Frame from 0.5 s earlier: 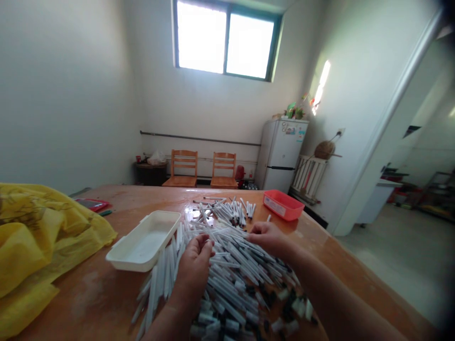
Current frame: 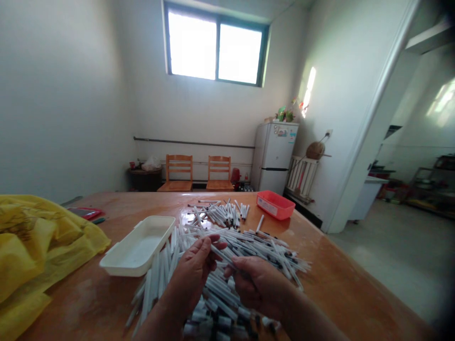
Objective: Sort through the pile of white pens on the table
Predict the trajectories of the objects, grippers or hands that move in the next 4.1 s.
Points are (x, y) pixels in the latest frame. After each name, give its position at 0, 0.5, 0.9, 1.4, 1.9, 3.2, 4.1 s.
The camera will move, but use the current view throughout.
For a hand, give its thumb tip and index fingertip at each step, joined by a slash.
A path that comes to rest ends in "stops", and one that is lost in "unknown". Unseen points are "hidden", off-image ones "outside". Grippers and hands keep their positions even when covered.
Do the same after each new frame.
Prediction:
white pen: (225, 258) (235, 276) (236, 262) (230, 256) (226, 255) (227, 256) (227, 260)
left hand: (211, 240)/(218, 239) (197, 234)/(199, 247) (207, 239)/(205, 237) (218, 245)/(218, 249) (213, 244)/(213, 248) (212, 243)/(213, 247) (218, 243)/(213, 252)
right hand: (235, 257)/(228, 274) (235, 276)/(238, 286) (240, 263)/(240, 270) (246, 251)/(240, 266) (240, 261)/(242, 273) (238, 260)/(241, 265) (238, 269)/(240, 274)

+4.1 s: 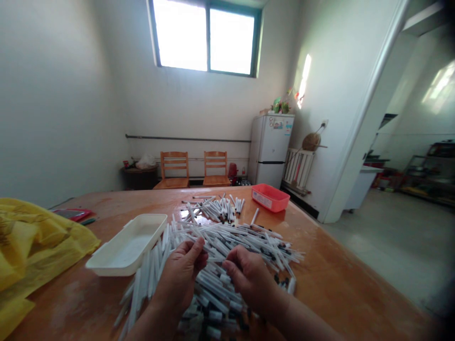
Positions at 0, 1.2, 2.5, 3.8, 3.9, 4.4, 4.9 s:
white pen: hidden hidden hidden (214, 231) (206, 239) (207, 252) (222, 253)
left hand: (206, 240)/(202, 248) (194, 254)/(198, 237) (195, 259)/(203, 254) (197, 236)/(203, 234) (196, 235)/(204, 233) (199, 238)/(200, 244) (204, 240)/(203, 236)
right hand: (227, 264)/(230, 269) (233, 259)/(231, 256) (217, 235)/(215, 233) (220, 232)/(220, 234) (216, 244)/(216, 247) (212, 261)/(219, 275) (227, 252)/(229, 263)

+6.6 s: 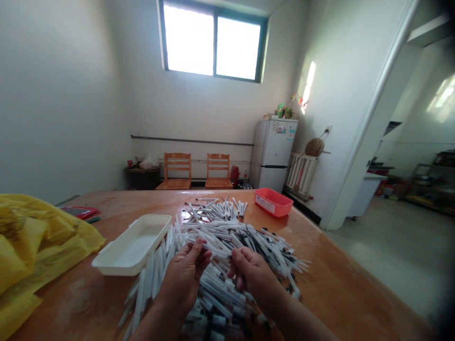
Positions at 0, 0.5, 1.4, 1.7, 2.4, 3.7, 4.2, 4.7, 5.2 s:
white pen: (218, 251) (217, 252) (184, 241) hidden hidden hidden hidden hidden hidden
white pen: hidden hidden hidden hidden hidden (217, 250) (217, 256) (221, 258) (226, 255)
left hand: (202, 243)/(203, 244) (202, 244)/(204, 244) (176, 234)/(175, 235) (196, 241)/(192, 229) (213, 273)/(225, 263) (196, 237)/(203, 233) (205, 241)/(208, 243) (206, 241)/(210, 246) (208, 241)/(211, 251)
right hand: (231, 253)/(232, 265) (230, 256)/(232, 263) (238, 258)/(236, 262) (246, 248)/(244, 248) (232, 223)/(231, 226) (224, 261)/(223, 267) (226, 270)/(225, 284) (232, 266)/(230, 278) (237, 268)/(238, 276)

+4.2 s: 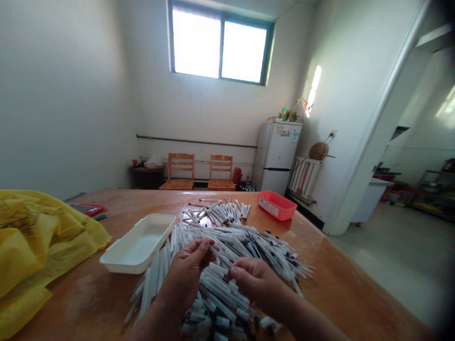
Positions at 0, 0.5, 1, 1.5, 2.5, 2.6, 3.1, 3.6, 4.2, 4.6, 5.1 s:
white pen: (223, 258) (227, 260) (232, 257) (231, 259) (235, 262) (236, 263) (237, 261) (231, 255) (229, 259) stops
left hand: (211, 242)/(214, 244) (212, 241)/(215, 247) (214, 242)/(216, 252) (217, 245)/(217, 252) (216, 245)/(210, 263) (215, 244)/(210, 261) (211, 241)/(207, 256) (216, 245)/(216, 247) (219, 244)/(219, 248) (217, 242)/(216, 251) (225, 247)/(225, 250)
right hand: (231, 271)/(230, 285) (237, 267)/(236, 280) (243, 270)/(243, 278) (244, 269)/(244, 276) (244, 273)/(244, 278) (244, 272)/(244, 277) (244, 271)/(244, 273) (251, 246)/(241, 264) (236, 269)/(239, 286) (233, 275)/(239, 281) (232, 267)/(230, 282)

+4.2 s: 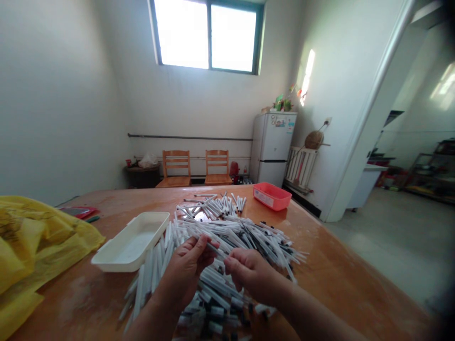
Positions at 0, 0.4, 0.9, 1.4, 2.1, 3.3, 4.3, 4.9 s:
white pen: (219, 252) (217, 253) (218, 253) (209, 253) (230, 238) (250, 229) hidden hidden
left hand: (208, 237)/(210, 242) (207, 236)/(207, 245) (214, 240)/(215, 243) (194, 234)/(193, 237) (205, 242)/(202, 237) (229, 264)/(237, 260) (210, 273)/(219, 269) (213, 279)/(223, 274)
right hand: (227, 260)/(230, 277) (224, 266)/(230, 273) (222, 259)/(221, 274) (226, 263)/(225, 261) (243, 240)/(242, 245) (260, 226)/(261, 227) (197, 242)/(194, 232) (205, 263)/(197, 256)

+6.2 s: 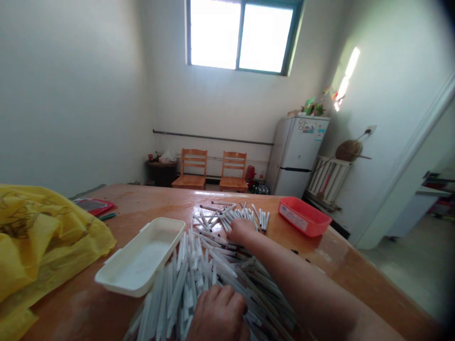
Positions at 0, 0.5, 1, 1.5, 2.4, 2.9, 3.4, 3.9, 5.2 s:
white pen: hidden hidden (244, 290) (248, 313) (270, 316) (280, 306) (263, 312) (264, 313) (259, 311)
left hand: (229, 325)/(243, 318) (231, 329)/(244, 321) (233, 278)/(235, 273) (241, 287)/(242, 282) (254, 305)/(252, 277) (269, 321)/(253, 282) (250, 295)/(247, 293) (251, 296)/(248, 292) (247, 290)/(242, 295)
right hand: (230, 233)/(233, 231) (223, 228)/(228, 231) (258, 312)/(261, 316) (260, 338)/outside (291, 322)/outside (299, 303)/(288, 328) (283, 338)/outside (288, 322)/(278, 334) (275, 333)/(278, 340)

